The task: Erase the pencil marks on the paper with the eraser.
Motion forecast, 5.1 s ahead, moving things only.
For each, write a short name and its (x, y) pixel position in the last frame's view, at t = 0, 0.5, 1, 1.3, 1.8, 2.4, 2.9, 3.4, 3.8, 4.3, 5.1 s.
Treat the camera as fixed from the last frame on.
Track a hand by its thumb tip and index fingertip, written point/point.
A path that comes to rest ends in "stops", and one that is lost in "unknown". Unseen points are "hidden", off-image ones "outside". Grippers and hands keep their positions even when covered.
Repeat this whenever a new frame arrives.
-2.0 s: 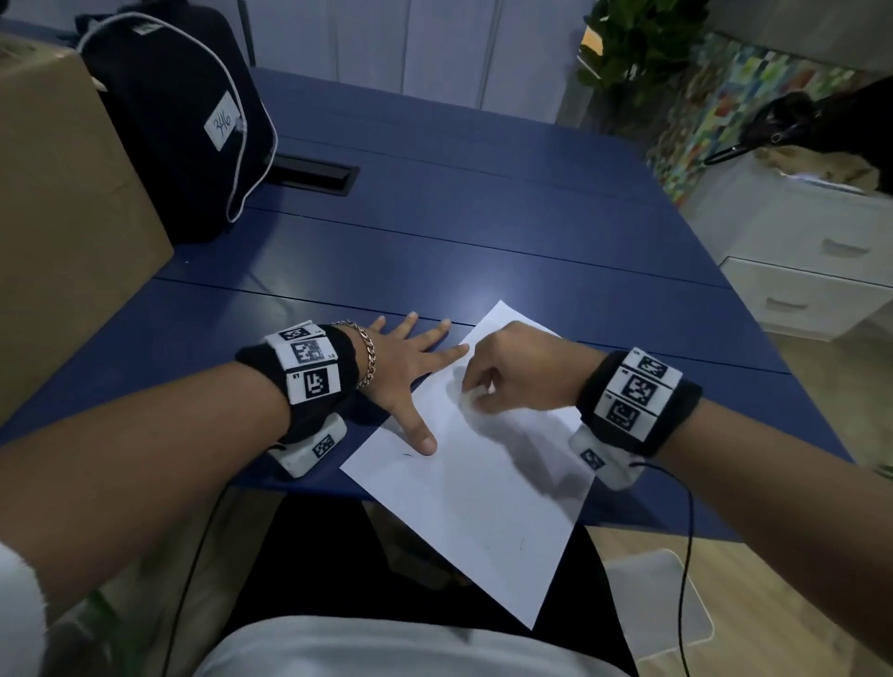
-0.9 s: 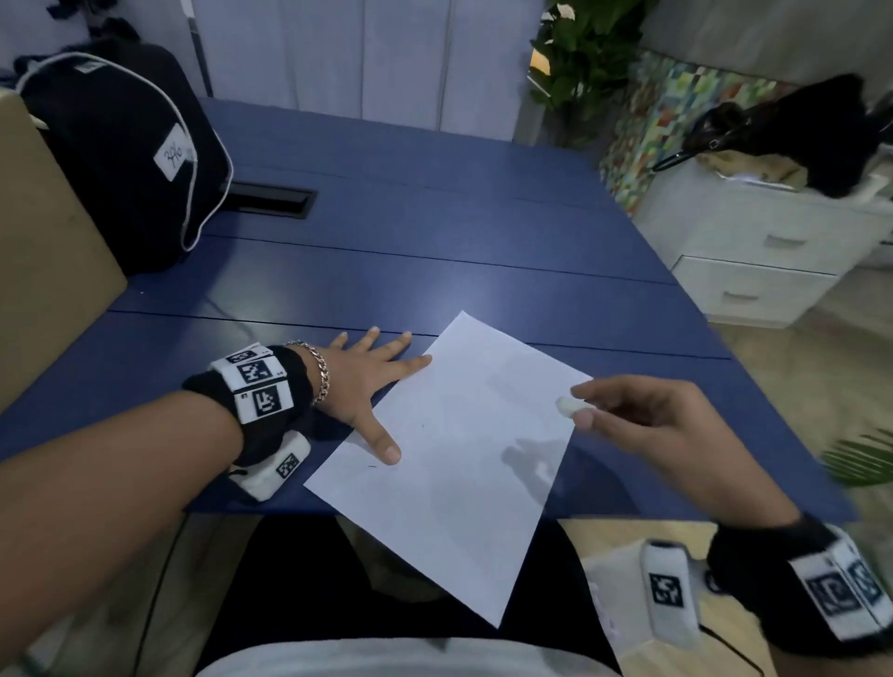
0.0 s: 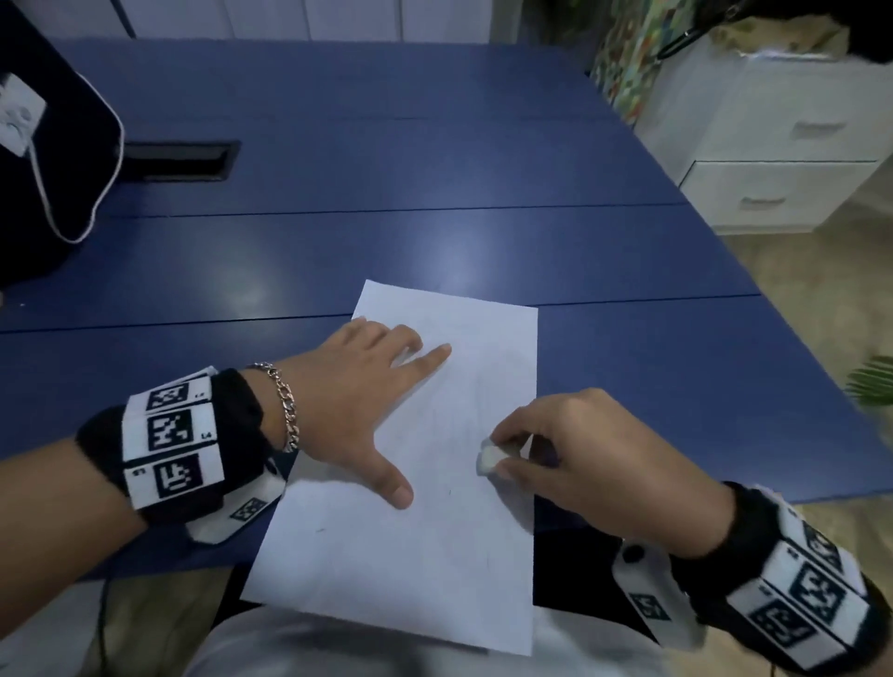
white sheet of paper: (421, 454) (420, 466) (419, 457) (418, 458) (419, 454) (417, 456) (418, 452) (418, 451) (421, 449) (400, 442) (402, 440)
small white eraser: (493, 456) (468, 372) (454, 452) (468, 414) (447, 469) (493, 395) (518, 414) (465, 426) (460, 454) (525, 465) (480, 485)
left hand: (414, 496)/(445, 341) (418, 469)/(450, 336) (418, 472)/(458, 340) (422, 474)/(459, 339) (419, 470)/(458, 340) (420, 470)/(458, 340) (416, 482)/(447, 355) (409, 499)/(447, 356) (409, 501)/(447, 356) (404, 505)/(453, 370) (435, 523)/(468, 364)
right hand: (495, 458)/(492, 442) (472, 370)/(477, 375) (462, 455)/(475, 451) (481, 424)/(473, 422) (461, 474)/(466, 473) (499, 402)/(481, 397) (523, 420)/(509, 412) (475, 431)/(471, 436) (468, 457)/(472, 460) (524, 472)/(532, 475) (482, 479)/(495, 491)

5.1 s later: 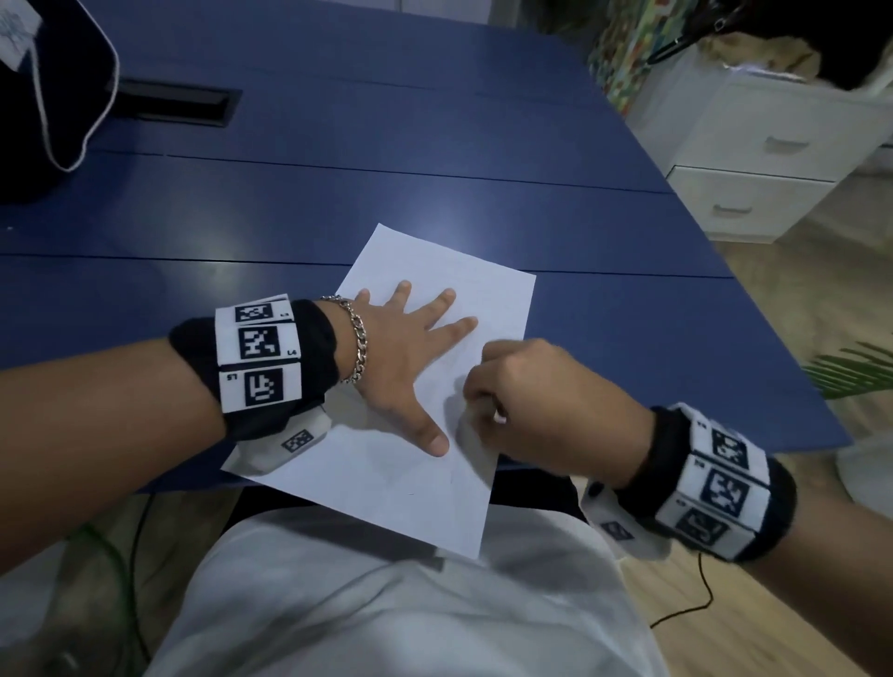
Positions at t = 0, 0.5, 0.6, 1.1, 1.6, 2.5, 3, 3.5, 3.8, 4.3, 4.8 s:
white sheet of paper: (407, 380) (403, 385) (400, 389) (402, 393) (402, 396) (406, 398) (404, 397) (405, 392) (391, 391) stops
small white eraser: (484, 417) (514, 357) (514, 371) (485, 370) (473, 408) (487, 356) (490, 330) (563, 335) (520, 401) (460, 389) (465, 357)
left hand: (439, 453)/(471, 315) (433, 453)/(471, 318) (430, 447)/(472, 318) (421, 442)/(468, 308) (423, 444)/(469, 310) (423, 444)/(472, 304) (421, 443)/(471, 303) (434, 436)/(464, 299) (405, 414)/(447, 282) (415, 435)/(454, 299) (416, 435)/(450, 293)
right hand: (486, 412)/(498, 424) (514, 362)/(508, 367) (518, 375)/(510, 380) (488, 377)/(477, 378) (483, 406)/(487, 412) (496, 356)/(476, 348) (497, 340)/(481, 334) (558, 339)/(561, 335) (524, 414)/(514, 397) (470, 389)/(464, 395) (473, 364)/(461, 363)

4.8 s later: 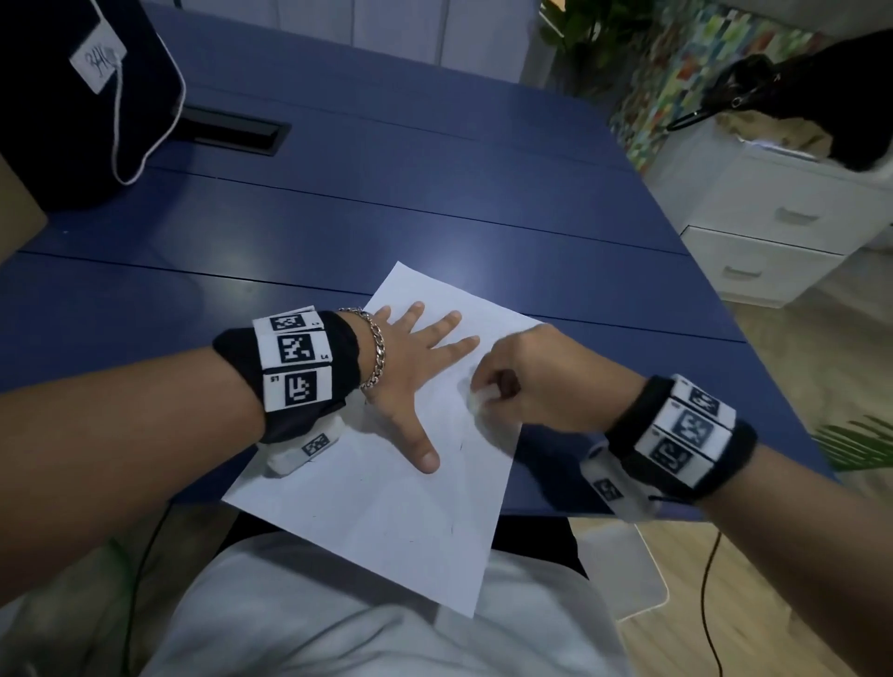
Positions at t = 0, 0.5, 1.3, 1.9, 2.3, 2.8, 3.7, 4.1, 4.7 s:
white sheet of paper: (412, 423) (408, 423) (423, 420) (421, 422) (421, 423) (420, 422) (418, 428) (424, 425) (407, 473)
small white eraser: (483, 396) (486, 359) (487, 359) (475, 398) (474, 414) (478, 394) (590, 390) (579, 439) (495, 341)
left hand: (429, 470)/(472, 332) (432, 469)/(470, 330) (422, 456)/(460, 326) (424, 457)/(461, 326) (423, 457)/(461, 327) (424, 457)/(462, 327) (424, 363)/(450, 263) (381, 390)/(406, 306) (464, 415)/(475, 315)
right hand: (490, 404)/(478, 402) (494, 362)/(480, 355) (490, 361)/(483, 355) (483, 400)/(468, 392) (477, 424)/(465, 410) (483, 400)/(469, 394) (586, 401)/(585, 387) (571, 459)/(574, 438) (496, 346)/(492, 333)

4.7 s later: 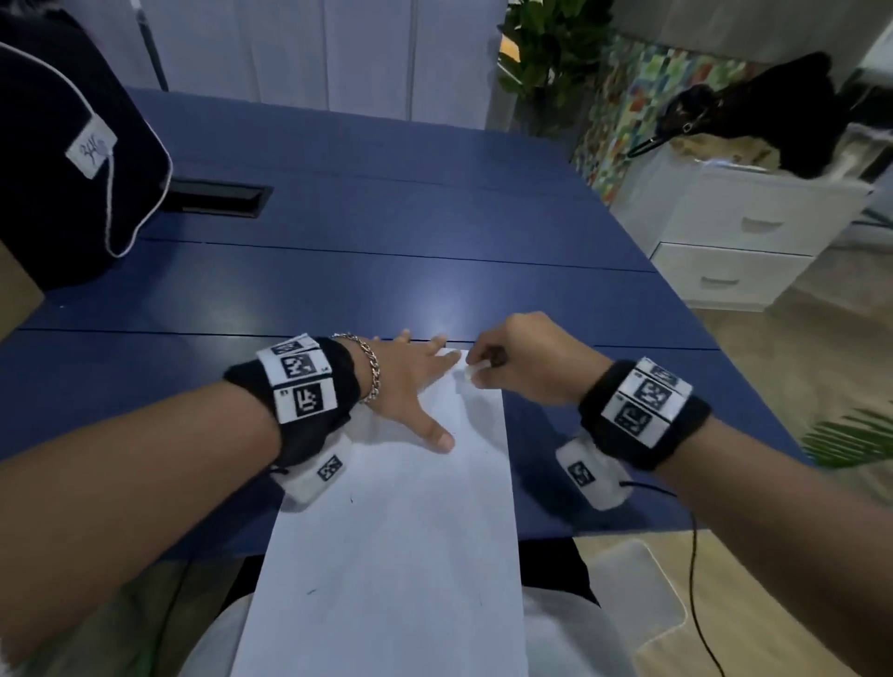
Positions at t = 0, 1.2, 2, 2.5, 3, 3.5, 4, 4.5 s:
white sheet of paper: (402, 510) (402, 499) (374, 481) (377, 482) (376, 480) (373, 479) (371, 480) (395, 478)
small white eraser: (476, 371) (468, 385) (480, 397) (483, 377) (495, 383) (477, 393) (482, 400) (496, 411)
left hand: (452, 446)/(457, 349) (449, 452)/(448, 350) (465, 464)/(459, 350) (467, 464)/(457, 350) (467, 465)/(469, 354) (467, 467)/(470, 357) (468, 466)/(465, 351) (341, 405)/(376, 336)
right hand: (477, 376)/(472, 364) (473, 387)/(480, 396) (488, 403)/(474, 396) (488, 387)/(477, 378) (500, 390)/(488, 381) (485, 403)/(474, 392) (487, 409)/(474, 397) (504, 418)/(493, 419)

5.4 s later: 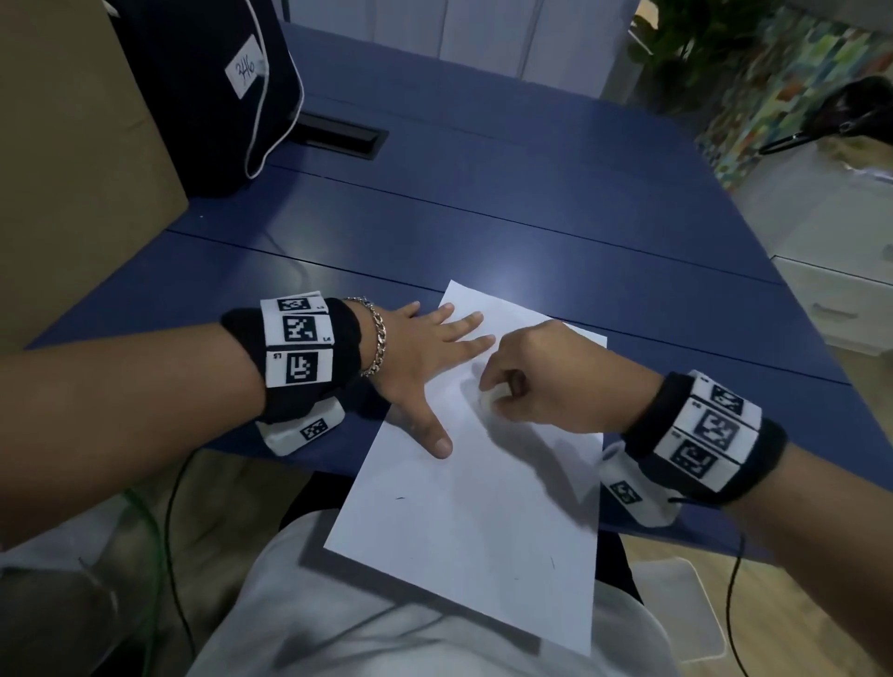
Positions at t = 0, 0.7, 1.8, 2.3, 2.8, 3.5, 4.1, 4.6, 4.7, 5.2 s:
white sheet of paper: (491, 449) (492, 448) (490, 447) (489, 445) (473, 425) (474, 429) (474, 427) (491, 432) stops
small white eraser: (493, 398) (506, 411) (470, 390) (472, 371) (502, 371) (474, 403) (478, 409) (554, 403) (536, 400) (530, 387)
left hand: (445, 451)/(489, 332) (442, 450)/(486, 330) (423, 452)/(462, 322) (422, 452)/(461, 323) (425, 403)/(466, 302) (427, 445)/(476, 327) (430, 443)/(469, 325) (468, 448)/(483, 327) stops
right hand: (503, 402)/(489, 396) (518, 416)/(494, 408) (476, 395)/(460, 384) (481, 385)/(461, 374) (506, 377)/(492, 369) (487, 406)/(469, 404) (492, 415)/(473, 407) (562, 411)/(542, 404) (547, 409)/(531, 403) (537, 396)/(527, 395)

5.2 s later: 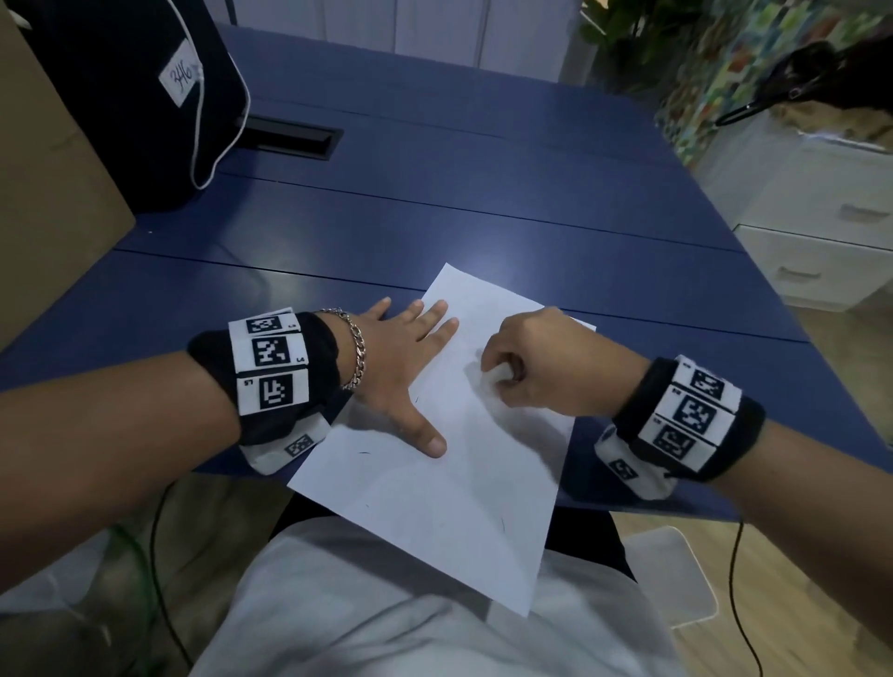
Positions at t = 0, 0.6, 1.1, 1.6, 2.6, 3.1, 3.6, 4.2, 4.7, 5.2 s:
white sheet of paper: (463, 422) (465, 422) (454, 423) (455, 423) (461, 410) (523, 411) (517, 420) stops
small white eraser: (497, 375) (491, 380) (505, 362) (488, 343) (549, 445) (608, 375) (496, 327) (482, 357) (487, 350) (454, 393)
left hand: (443, 448)/(452, 317) (446, 452)/(452, 319) (449, 428)/(475, 307) (447, 428)/(474, 306) (422, 341)/(448, 290) (396, 378)/(396, 362) (424, 396)/(471, 306) stops
right hand: (505, 383)/(495, 384) (501, 389)/(490, 389) (510, 371)/(499, 363) (494, 354)/(483, 348) (549, 445)/(551, 460) (610, 381)/(611, 386) (501, 330)/(492, 332) (495, 361)/(489, 363) (494, 353)/(505, 359) (463, 393)/(475, 401)

